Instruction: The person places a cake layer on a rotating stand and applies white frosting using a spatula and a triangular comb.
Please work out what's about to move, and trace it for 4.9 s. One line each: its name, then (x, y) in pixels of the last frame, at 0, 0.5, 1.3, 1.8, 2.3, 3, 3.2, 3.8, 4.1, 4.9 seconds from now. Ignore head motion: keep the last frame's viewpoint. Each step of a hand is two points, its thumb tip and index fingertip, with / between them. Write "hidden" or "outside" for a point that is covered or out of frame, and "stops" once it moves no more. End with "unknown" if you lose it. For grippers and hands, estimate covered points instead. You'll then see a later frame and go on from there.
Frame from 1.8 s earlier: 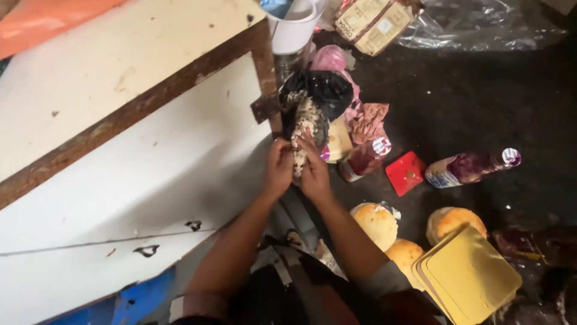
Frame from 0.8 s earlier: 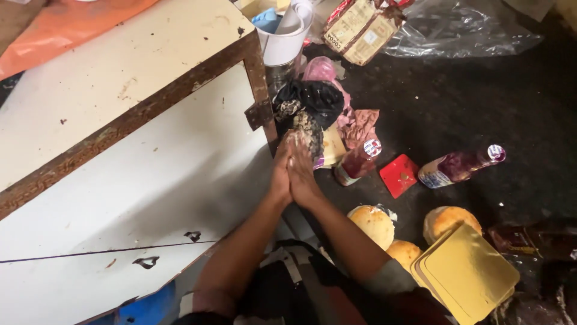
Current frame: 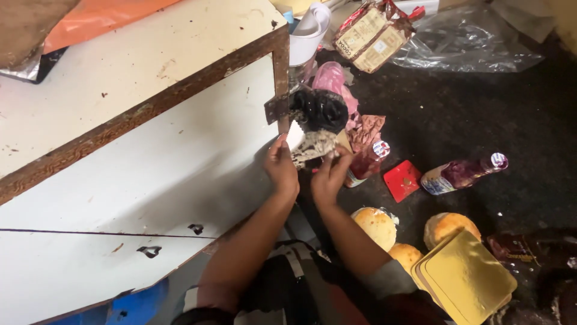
white triangular icing comb: (294, 136) (307, 164) (334, 219) outside outside outside outside outside outside outside
stained wiping cloth: (316, 145) (325, 128) (311, 175) (311, 175) hidden hidden hidden hidden hidden hidden
left hand: (285, 142)/(285, 133) (301, 140)/(305, 121) (321, 248)/(308, 223) outside outside outside outside outside outside outside
right hand: (330, 155)/(334, 150) (319, 149)/(318, 139) (330, 233)/(329, 227) outside outside outside outside outside outside outside

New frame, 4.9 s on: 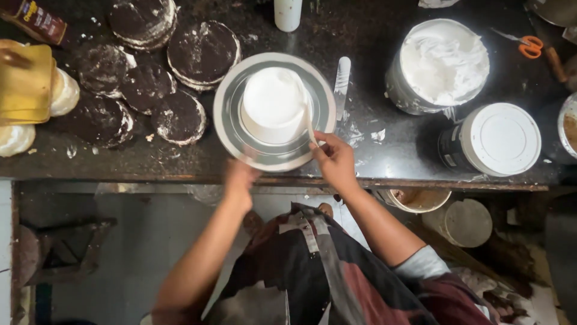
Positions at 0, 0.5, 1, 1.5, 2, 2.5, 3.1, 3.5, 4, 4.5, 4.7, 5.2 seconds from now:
white triangular icing comb: (310, 125) (308, 125) (340, 137) (376, 104) (313, 119) (313, 126) (311, 127) (322, 150) (389, 113) (315, 116) (311, 125) (306, 128)
left hand: (247, 157)/(249, 161) (258, 157)/(263, 160) (221, 153)/(232, 155) (196, 121)/(192, 119) (289, 197)/(290, 193) (259, 168)/(264, 169) (277, 188)/(280, 190) (259, 183)/(261, 171) (213, 99)/(202, 96) (265, 169)/(269, 170) (232, 148)/(242, 151) (291, 182)/(293, 184)
right hand: (311, 146)/(311, 134) (311, 147)/(310, 134) (361, 153)/(355, 144) (387, 126)/(388, 111) (322, 137)/(318, 127) (319, 146)/(317, 136) (317, 149)/(315, 137) (344, 160)/(339, 161) (399, 135)/(398, 121) (322, 137)/(321, 125) (315, 144)/(313, 131) (307, 149)/(308, 135)

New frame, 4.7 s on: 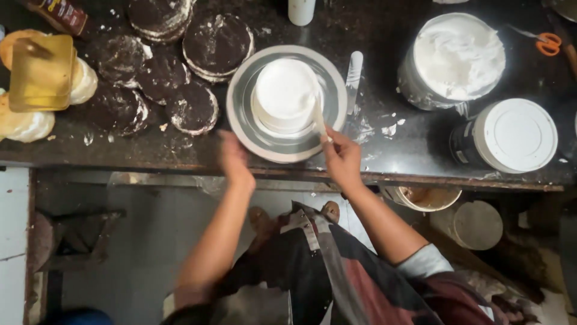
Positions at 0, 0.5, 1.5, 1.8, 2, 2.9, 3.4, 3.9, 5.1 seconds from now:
white triangular icing comb: (319, 117) (314, 120) (308, 122) (305, 124) (308, 120) (309, 123) (319, 140) (414, 83) (317, 115)
left hand: (241, 141)/(250, 144) (299, 175)/(301, 177) (295, 182)/(300, 179) (274, 167)/(279, 166) (267, 162)/(275, 160) (277, 161)/(283, 165) (276, 171)/(277, 163) (223, 143)/(230, 141) (289, 165)/(287, 168)
right hand: (323, 137)/(322, 124) (316, 142)/(316, 128) (308, 147)/(310, 130) (308, 147)/(310, 130) (310, 147)/(312, 130) (312, 148)/(314, 131) (334, 154)/(330, 144) (419, 110)/(421, 90) (320, 135)/(319, 123)

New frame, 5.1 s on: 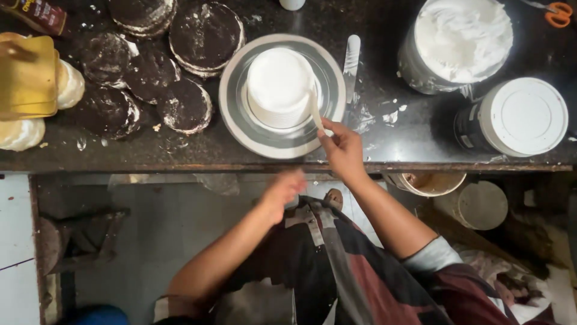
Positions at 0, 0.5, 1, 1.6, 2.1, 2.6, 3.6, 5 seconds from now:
white triangular icing comb: (316, 112) (317, 119) (310, 118) (314, 119) (318, 127) (445, 58) (319, 112) (309, 137)
left hand: (289, 164)/(287, 167) (240, 137)/(248, 134) (289, 171)/(292, 170) (244, 151)/(249, 149) (270, 180)/(265, 167) (229, 135)/(235, 134) (244, 150)/(245, 153) (270, 174)/(270, 164)
right hand: (320, 133)/(318, 120) (320, 139)/(319, 125) (314, 143)/(313, 127) (316, 142)/(316, 126) (327, 148)/(324, 136) (439, 93)/(443, 72) (327, 132)/(323, 120) (329, 148)/(323, 138)

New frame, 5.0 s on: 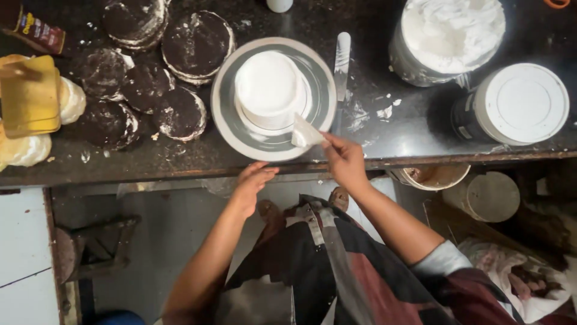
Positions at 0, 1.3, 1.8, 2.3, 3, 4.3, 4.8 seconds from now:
white triangular icing comb: (305, 134) (314, 109) (306, 110) (303, 110) (306, 113) (337, 90) (309, 109)
round cake turntable with white frosted cake: (273, 99) (282, 107) (278, 101) (277, 98) stops
left hand: (269, 172)/(270, 162) (272, 162)/(275, 163) (249, 148)/(255, 149) (291, 180)/(296, 177) (299, 184)/(301, 178) (216, 100)/(225, 98) (243, 153)/(240, 147)
right hand: (325, 144)/(319, 134) (325, 127)/(324, 115) (320, 133)/(318, 120) (316, 135)/(314, 122) (316, 139)/(315, 126) (356, 109)/(354, 99) (324, 130)/(321, 122)

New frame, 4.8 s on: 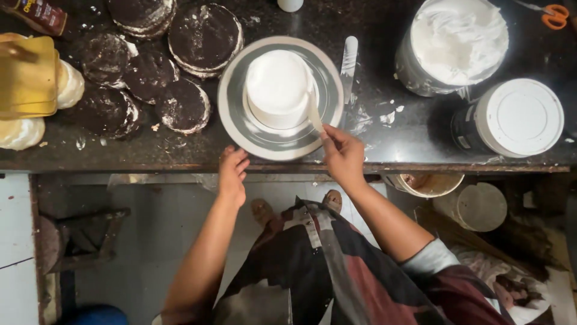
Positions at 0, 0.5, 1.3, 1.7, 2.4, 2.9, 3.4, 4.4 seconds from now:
white triangular icing comb: (315, 113) (313, 117) (379, 128) (447, 66) (415, 113) (416, 128) stops
long icing spatula with dark handle: (346, 86) (346, 86) (346, 86) (346, 86) (346, 86) (348, 87) (373, 94) (352, 138)
left hand: (241, 153)/(237, 146) (230, 126)/(227, 123) (225, 131)/(235, 129) (258, 147)/(262, 147) (246, 144)/(252, 147) (244, 144)/(246, 145) (225, 77)/(231, 83) (242, 154)/(244, 144)
right hand: (324, 134)/(321, 126) (318, 139)/(316, 130) (398, 131)/(395, 126) (433, 81)/(432, 75) (425, 123)/(432, 116) (335, 104)/(355, 91) (373, 109)/(372, 95) (358, 157)/(359, 128)

